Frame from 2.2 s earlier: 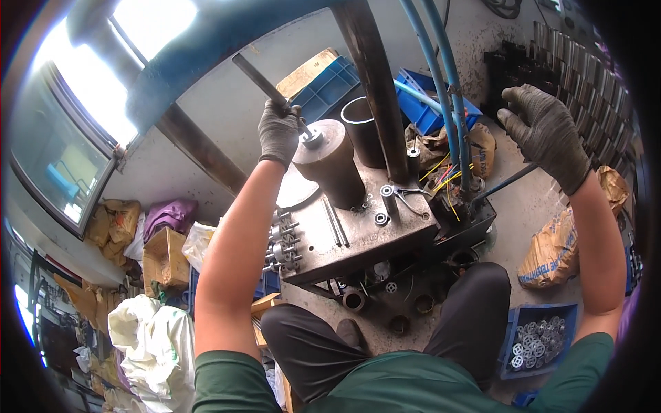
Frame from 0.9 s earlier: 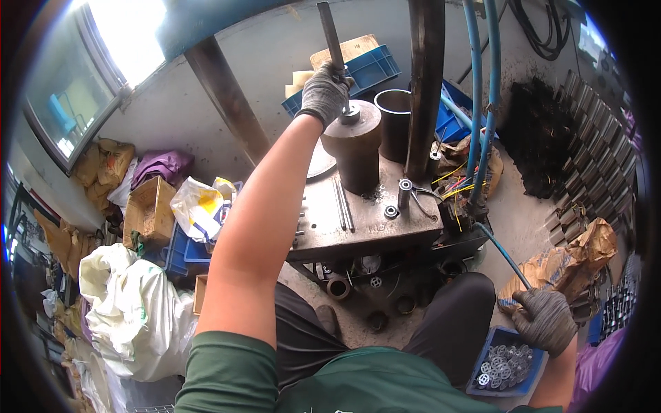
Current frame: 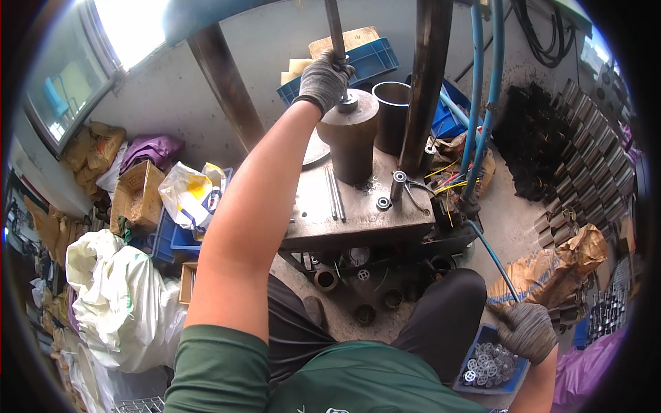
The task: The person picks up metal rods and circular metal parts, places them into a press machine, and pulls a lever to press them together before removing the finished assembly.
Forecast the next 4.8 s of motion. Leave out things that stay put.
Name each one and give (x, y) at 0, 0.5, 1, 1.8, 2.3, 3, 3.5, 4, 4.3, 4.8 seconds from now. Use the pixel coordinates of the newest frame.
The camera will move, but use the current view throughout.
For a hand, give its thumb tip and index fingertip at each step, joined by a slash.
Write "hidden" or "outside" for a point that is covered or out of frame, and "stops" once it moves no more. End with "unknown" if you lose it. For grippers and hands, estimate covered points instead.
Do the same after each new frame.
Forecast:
blue press lever with ball knob: (497, 262) (498, 263) (518, 207) (496, 256) (497, 261) (497, 257) (499, 259) (499, 258) (499, 256) (521, 206)
dark steel pressing tube: (335, 26) (334, 28) (340, 45) (343, 45) (343, 49) stops
left hand: (352, 71)/(343, 62) (350, 72)/(345, 67) (353, 74)/(354, 76) (356, 75)/(354, 74) (354, 74)/(352, 76) (347, 68)/(351, 80) (349, 71)/(351, 82) (349, 73)/(351, 81) (350, 73)/(352, 81) (350, 73)/(351, 71)
right hand: (501, 323)/(504, 315) (502, 323)/(503, 311) (558, 155)/(558, 134) (509, 315)/(503, 299) (506, 321)/(503, 312) (509, 316)/(505, 307) (507, 318)/(506, 311) (509, 316)/(505, 307) (514, 309)/(510, 300) (565, 150)/(560, 132)

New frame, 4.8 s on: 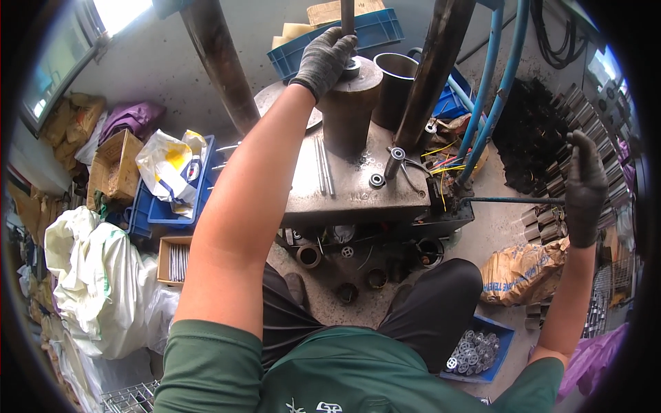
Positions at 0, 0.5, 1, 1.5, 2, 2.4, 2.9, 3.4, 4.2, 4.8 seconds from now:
blue press lever with ball knob: (522, 200) (520, 192) (497, 237) (508, 246) stops
dark steel pressing tube: (348, 17) (351, 9) (342, 160) (344, 184) stops
steel shaft assembly with bearing and rotor: (350, 65) (348, 66) (353, 244) (351, 242) (324, 253) (250, 215) stops
thin steel shaft: (319, 167) (319, 167) (319, 167) (319, 167) (319, 167) (319, 167) (319, 167) (319, 167) (322, 204) (379, 220)
small ball bearing: (398, 154) (398, 154) (398, 154) (398, 154) (398, 154) (398, 154) (398, 154) (398, 152) (412, 165) (385, 186)
left hand: (354, 38)/(354, 37) (359, 47)/(358, 37) (350, 195)/(367, 209) (351, 207)/(361, 221) (318, 233)/(327, 238) (226, 207)/(242, 207) (226, 218)/(244, 217) (326, 207)/(326, 185) (319, 217)/(326, 217) (377, 254)/(382, 243)
right hand: (575, 154)/(572, 135) (560, 134)/(561, 118) (490, 300)/(509, 269) (409, 205)/(406, 191) (417, 186)/(414, 176) (412, 177)/(410, 166) (411, 168)/(412, 152) (397, 165)/(399, 148) (414, 169)/(411, 157) (394, 195)/(387, 180)

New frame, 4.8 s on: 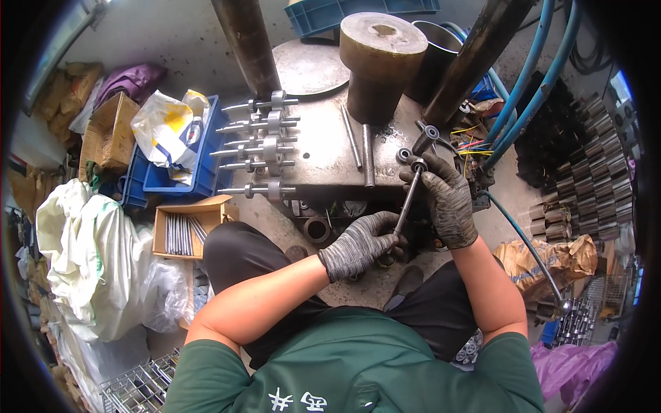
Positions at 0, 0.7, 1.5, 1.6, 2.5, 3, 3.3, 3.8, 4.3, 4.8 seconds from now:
thin steel shaft: (408, 202) (410, 209) (460, 154) (465, 154) hidden hidden hidden hidden hidden hidden
small ball bearing: (418, 165) (418, 189) hidden hidden hidden hidden hidden hidden hidden hidden
round slotted metal rotor: hidden hidden hidden hidden hidden hidden hidden hidden (488, 331) (468, 250)
left hand: (400, 238)/(404, 225) (397, 239)/(402, 223) (409, 244)/(409, 232) (407, 248)/(407, 237) (379, 266)/(384, 253) (370, 262)/(374, 250) (367, 263)/(370, 249) (372, 270)/(370, 256) (386, 281)/(390, 264) (419, 280)/(427, 262)
right hand: (425, 176)/(418, 158) (426, 177)/(408, 171) (454, 153)/(448, 144) (458, 151)/(452, 142) (459, 354)/(464, 350) (445, 351)/(447, 350) (438, 351)/(440, 349) (438, 349)/(448, 348) (482, 332)/(476, 337) (477, 272)/(470, 224)

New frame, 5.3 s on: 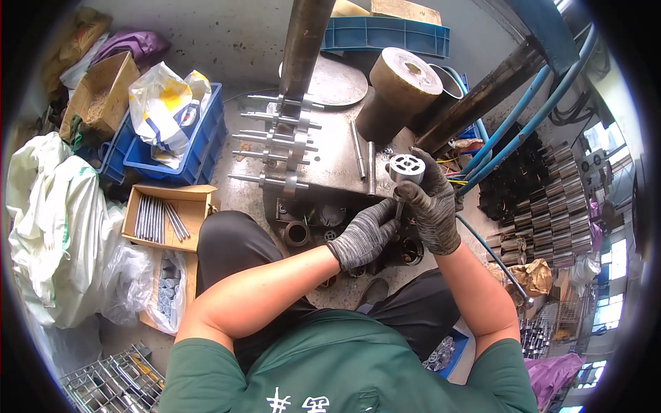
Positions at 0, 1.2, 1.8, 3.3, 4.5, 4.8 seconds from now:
blue press lever with ball knob: (496, 257) (496, 257) (496, 257) (507, 223) (482, 253) (474, 259)
dark steel pressing tube: (372, 167) (372, 167) (370, 165) outside outside outside
thin steel shaft: (400, 209) (375, 220) (371, 217) (401, 48) (407, 54) (408, 51)
small ball bearing: hidden (376, 222) (370, 194) hidden (414, 29) (417, 30)
round slotted metal rotor: (407, 168) (416, 63) stops
left hand: (396, 222)/(403, 205) (383, 251)/(385, 244) (378, 213)/(377, 212) (412, 32)/(415, 22) (417, 42)/(419, 24) (419, 41)/(422, 18)
right hand: (401, 186)/(409, 153) (416, 66)/(427, 49) (504, 245)/(508, 234) (546, 202)/(548, 200) (494, 300)/(496, 287) (478, 317)/(478, 304)

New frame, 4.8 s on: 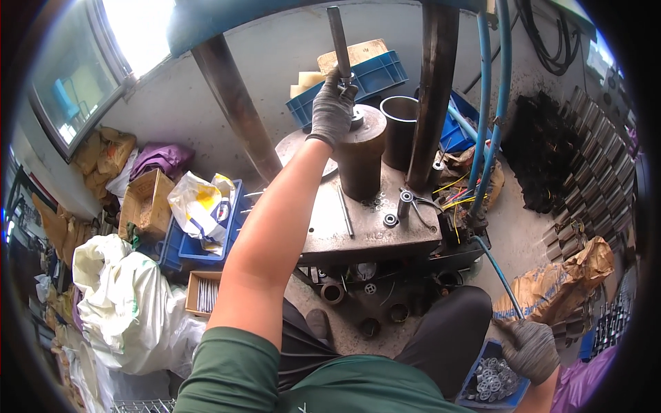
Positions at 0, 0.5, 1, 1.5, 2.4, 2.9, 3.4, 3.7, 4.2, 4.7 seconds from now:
dark steel pressing tube: (339, 41) (342, 42) (342, 46) (341, 50) (346, 56) (349, 56) (349, 54) (348, 55) (350, 60) (351, 61)
left hand: (353, 89)/(344, 67) (353, 87)/(342, 61) (355, 88)/(345, 67) (355, 90)/(350, 80) (361, 94)/(357, 94) (364, 97)/(357, 95) (364, 98)/(358, 96) (359, 84)/(357, 87) (355, 85)/(357, 96) (356, 88)/(357, 95)
right hand: (505, 343)/(507, 327) (513, 336)/(512, 325) (512, 337)/(511, 322) (537, 298)/(538, 277) (521, 326)/(519, 308) (500, 351)/(504, 347) (509, 338)/(507, 328) (508, 341)/(507, 334) (508, 343)/(508, 337) (511, 336)/(510, 328)

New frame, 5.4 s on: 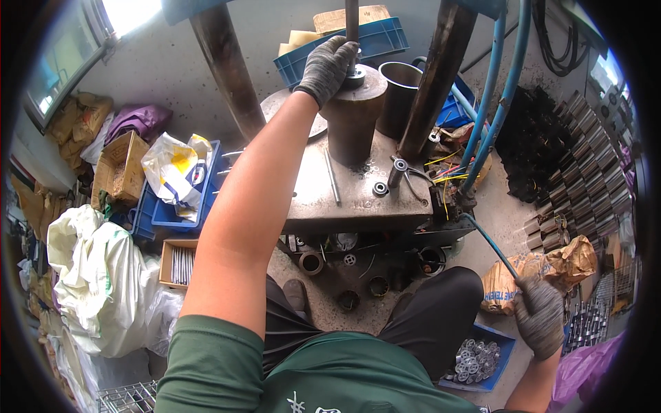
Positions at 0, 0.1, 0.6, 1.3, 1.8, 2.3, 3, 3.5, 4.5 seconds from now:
blue press lever with ball knob: (498, 252) (508, 241) (519, 197) (503, 246) (512, 256) stops
dark steel pressing tube: (352, 21) (352, 20) (350, 16) (367, 154) (353, 195) stops
thin steel shaft: (351, 67) (351, 67) (353, 69) (368, 233) (359, 250) (340, 254) (249, 134) stops
thin steel shaft: (332, 177) (332, 177) (332, 177) (332, 177) (332, 177) (332, 177) (332, 177) (331, 175) (371, 225)
small ball bearing: hidden hidden hidden hidden (358, 240) (303, 192) (237, 135) stops
small ball bearing: (400, 165) (400, 165) (400, 165) (400, 165) (400, 165) (400, 165) (400, 165) (399, 164) (394, 186)
round slotted metal rotor: (354, 77) (354, 77) (354, 78) (366, 246) (361, 258) (348, 263) (260, 133) stops
left hand: (355, 45)/(357, 48) (354, 44)/(358, 45) (355, 48)/(359, 47) (367, 201)/(377, 212) (356, 219)/(365, 233) (347, 250)/(347, 247) (237, 136)/(243, 139) (331, 208)/(337, 187) (368, 242)/(375, 235)
right hand: (524, 293)/(524, 276) (553, 249)/(555, 231) (553, 131)/(554, 123) (492, 304)/(505, 284) (420, 216)/(420, 206) (407, 225)/(404, 216) (411, 198)/(406, 190) (398, 171)/(398, 159) (401, 188)/(395, 173)

